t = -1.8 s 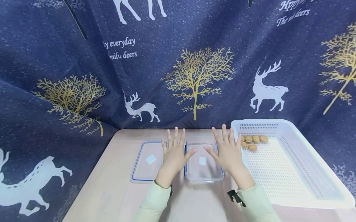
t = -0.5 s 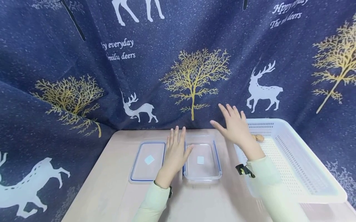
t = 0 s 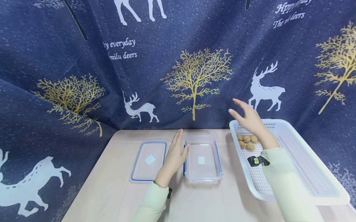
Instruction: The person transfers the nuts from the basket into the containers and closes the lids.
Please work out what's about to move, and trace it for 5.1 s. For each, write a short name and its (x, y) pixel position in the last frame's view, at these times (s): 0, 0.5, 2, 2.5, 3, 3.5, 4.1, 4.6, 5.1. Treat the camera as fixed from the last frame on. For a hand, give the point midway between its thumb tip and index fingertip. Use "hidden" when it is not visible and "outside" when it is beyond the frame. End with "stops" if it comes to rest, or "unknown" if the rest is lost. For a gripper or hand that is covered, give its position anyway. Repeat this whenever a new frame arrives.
brown walnut: (261, 139) (261, 139) (261, 139) (261, 138) (261, 139) (261, 135) (264, 128) (263, 123) (258, 119)
left hand: (184, 137) (180, 142) (185, 158) stops
right hand: (232, 104) (254, 105) (269, 132) (263, 136) (262, 138) (262, 134) (265, 126) (265, 122) (260, 117)

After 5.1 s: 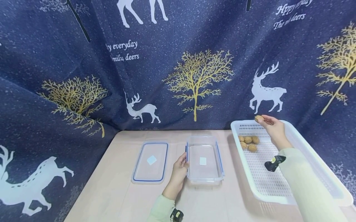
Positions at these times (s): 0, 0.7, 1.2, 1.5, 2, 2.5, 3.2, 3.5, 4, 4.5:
brown walnut: (259, 119) (245, 113) (231, 114) (223, 115) (210, 123) (204, 131) (200, 149) (198, 155) (196, 163) (194, 170)
right hand: (261, 118) (247, 111) (234, 112) (225, 115) (212, 122) (205, 131) (200, 149) (199, 155) (196, 163) (194, 170)

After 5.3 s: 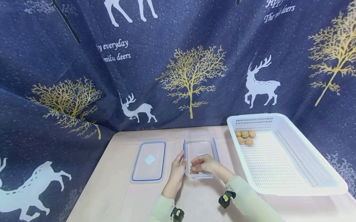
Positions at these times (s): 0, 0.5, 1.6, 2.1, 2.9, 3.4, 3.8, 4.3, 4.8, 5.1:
right hand: (192, 167) (192, 162) (194, 136) (207, 120) (234, 108) (248, 111) (252, 118) (254, 126) (255, 133) (254, 134)

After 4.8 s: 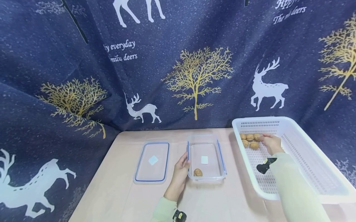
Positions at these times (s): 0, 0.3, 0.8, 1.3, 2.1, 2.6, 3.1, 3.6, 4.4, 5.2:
brown walnut: (258, 138) (257, 138) (258, 137) (259, 136) (259, 131) (257, 126) (254, 122) (248, 117) (228, 115) (211, 127)
right hand: (261, 136) (260, 138) (260, 138) (261, 137) (260, 131) (258, 126) (255, 122) (249, 115) (231, 115) (213, 126)

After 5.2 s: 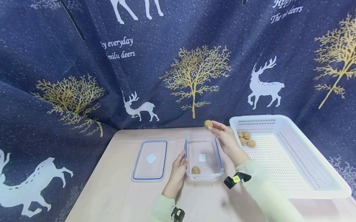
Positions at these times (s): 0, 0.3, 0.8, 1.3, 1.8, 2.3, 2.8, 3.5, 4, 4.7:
brown walnut: (209, 125) (203, 130) (197, 139) (195, 148) (194, 153) (193, 158) (193, 163) stops
right hand: (211, 124) (205, 130) (198, 140) (196, 149) (195, 154) (193, 158) (194, 158) (194, 150) (193, 139) (202, 119)

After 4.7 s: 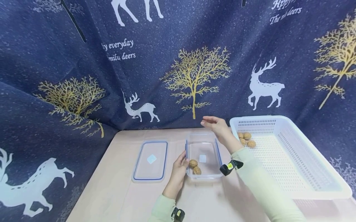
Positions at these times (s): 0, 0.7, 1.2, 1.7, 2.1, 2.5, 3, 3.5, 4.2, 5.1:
right hand: (202, 120) (226, 108) (245, 108) (253, 115) (252, 121) (250, 124) (252, 130) (250, 133) stops

